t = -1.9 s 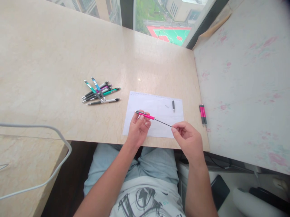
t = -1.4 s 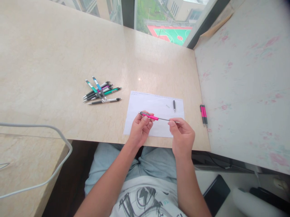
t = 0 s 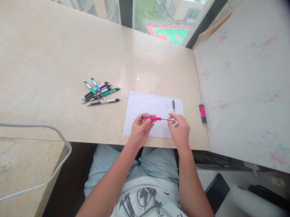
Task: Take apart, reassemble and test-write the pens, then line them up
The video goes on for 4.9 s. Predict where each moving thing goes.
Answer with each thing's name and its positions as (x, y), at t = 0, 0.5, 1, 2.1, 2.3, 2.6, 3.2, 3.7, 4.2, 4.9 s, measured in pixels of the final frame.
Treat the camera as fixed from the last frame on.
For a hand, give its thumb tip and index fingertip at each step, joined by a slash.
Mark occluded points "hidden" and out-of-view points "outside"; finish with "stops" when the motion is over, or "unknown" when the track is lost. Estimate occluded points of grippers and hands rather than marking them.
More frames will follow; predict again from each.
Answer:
small metal spring: (167, 106) hidden hidden hidden hidden (173, 123) stops
black pen grip with tip: (174, 105) (174, 105) (174, 105) (174, 105) (174, 105) (174, 105) (174, 105) (174, 105) (173, 105) (188, 119)
right hand: (169, 119)/(168, 114) (169, 107)/(166, 107) (169, 115)/(166, 113) (177, 124)/(177, 122) (174, 125)/(175, 122) (170, 124)/(171, 122) (169, 122)/(170, 120) (175, 114)/(175, 109) (174, 107)/(173, 106) (192, 120)/(191, 118)

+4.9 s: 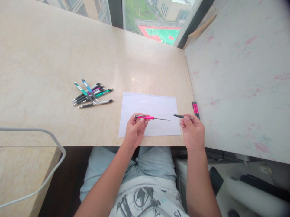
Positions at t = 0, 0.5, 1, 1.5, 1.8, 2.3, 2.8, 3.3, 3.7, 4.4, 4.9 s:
pink pen: (145, 118) (145, 118) (145, 118) (146, 118) (146, 118) (148, 120) (147, 119) (149, 120) (149, 119) (150, 120) (149, 119)
black pen grip with tip: (180, 116) (178, 122) (172, 123) (162, 121) (160, 123) (162, 125) stops
left hand: (144, 119)/(142, 116) (145, 119)/(142, 116) (145, 119)/(143, 116) (146, 120)/(145, 117) (146, 119)/(144, 116) (148, 121)/(147, 118) (148, 120)/(145, 118) (149, 121)/(147, 118) (149, 121)/(147, 118) (151, 122)/(149, 119) (149, 120)/(147, 118)
right hand: (184, 117)/(184, 116) (182, 124)/(183, 120) (176, 124)/(177, 120) (167, 124)/(168, 120) (167, 126)/(165, 122) (169, 126)/(168, 129) (170, 124)/(169, 126) (172, 124)/(169, 133) (171, 124)/(169, 127) (172, 124)/(172, 135) (170, 125)/(169, 134)

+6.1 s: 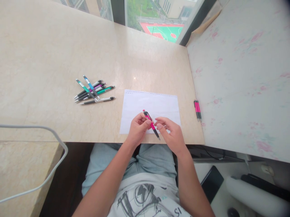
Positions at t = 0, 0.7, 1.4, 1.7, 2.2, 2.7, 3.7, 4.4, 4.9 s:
pink pen: (149, 119) (166, 115) (208, 129) (207, 129) (207, 130) (200, 126) (149, 94) (148, 95) (146, 96)
black pen grip with tip: (156, 133) (157, 127) (185, 133) (185, 133) (184, 133) (179, 132) (136, 88) (137, 94) (137, 95)
left hand: (151, 120)/(149, 122) (148, 121)/(150, 124) (140, 112)/(148, 119) (141, 113)/(148, 119) (144, 114)/(149, 119) (132, 118)/(134, 116) (132, 119)/(134, 114) stops
right hand: (158, 125)/(155, 120) (171, 112)/(165, 111) (224, 121)/(216, 135) (223, 121)/(216, 134) (223, 121)/(215, 135) (216, 117)/(208, 130) (146, 88)/(139, 91) (136, 88)/(139, 97) (135, 89)/(138, 97)

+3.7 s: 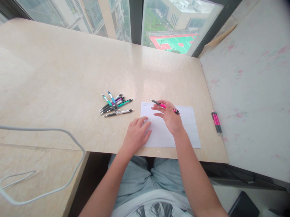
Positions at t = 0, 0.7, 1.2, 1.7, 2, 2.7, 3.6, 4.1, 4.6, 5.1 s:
right hand: (166, 103)/(159, 104) (153, 101)/(156, 108) (153, 101)/(155, 108) (155, 100)/(157, 108) (154, 101)/(156, 108) (156, 101)/(158, 108) (156, 100)/(158, 108) (156, 100)/(158, 108) (158, 98)/(157, 102) (156, 100)/(157, 108)

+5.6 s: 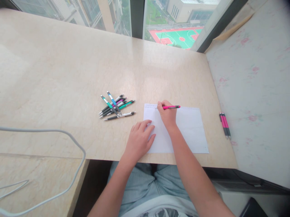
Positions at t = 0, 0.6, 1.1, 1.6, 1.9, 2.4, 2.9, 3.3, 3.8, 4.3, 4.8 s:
pink pen: (171, 107) (195, 117) (203, 134) (211, 142) (208, 143) (210, 144) (198, 129) (197, 129) (209, 127) (214, 125) (213, 125)
black pen grip with tip: (160, 108) (177, 115) (203, 151) (214, 167) (214, 168) (211, 167) hidden hidden hidden hidden hidden
right hand: (159, 102)/(162, 110) (182, 106)/(176, 114) (199, 132)/(194, 129) (203, 142)/(197, 136) (202, 142)/(200, 129) (203, 141)/(203, 130) (195, 134)/(200, 123) (193, 134)/(194, 133) (210, 134)/(209, 133) (219, 136)/(216, 133) (217, 135)/(215, 135)

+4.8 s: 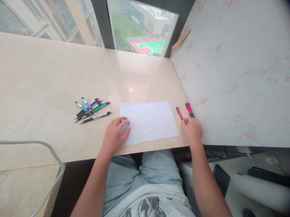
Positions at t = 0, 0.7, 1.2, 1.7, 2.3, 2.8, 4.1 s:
pink pen: (179, 113) (186, 109) stops
left hand: (129, 128)/(130, 124) (129, 127)/(130, 124) (129, 128)/(130, 124) (128, 128)/(129, 124) (107, 124)/(108, 120) (94, 116)/(91, 113) (93, 116)/(92, 112)
right hand: (184, 121)/(184, 122) (190, 115)/(190, 115) (191, 116)/(190, 116) (166, 123)/(164, 123) (163, 125)/(161, 125) stops

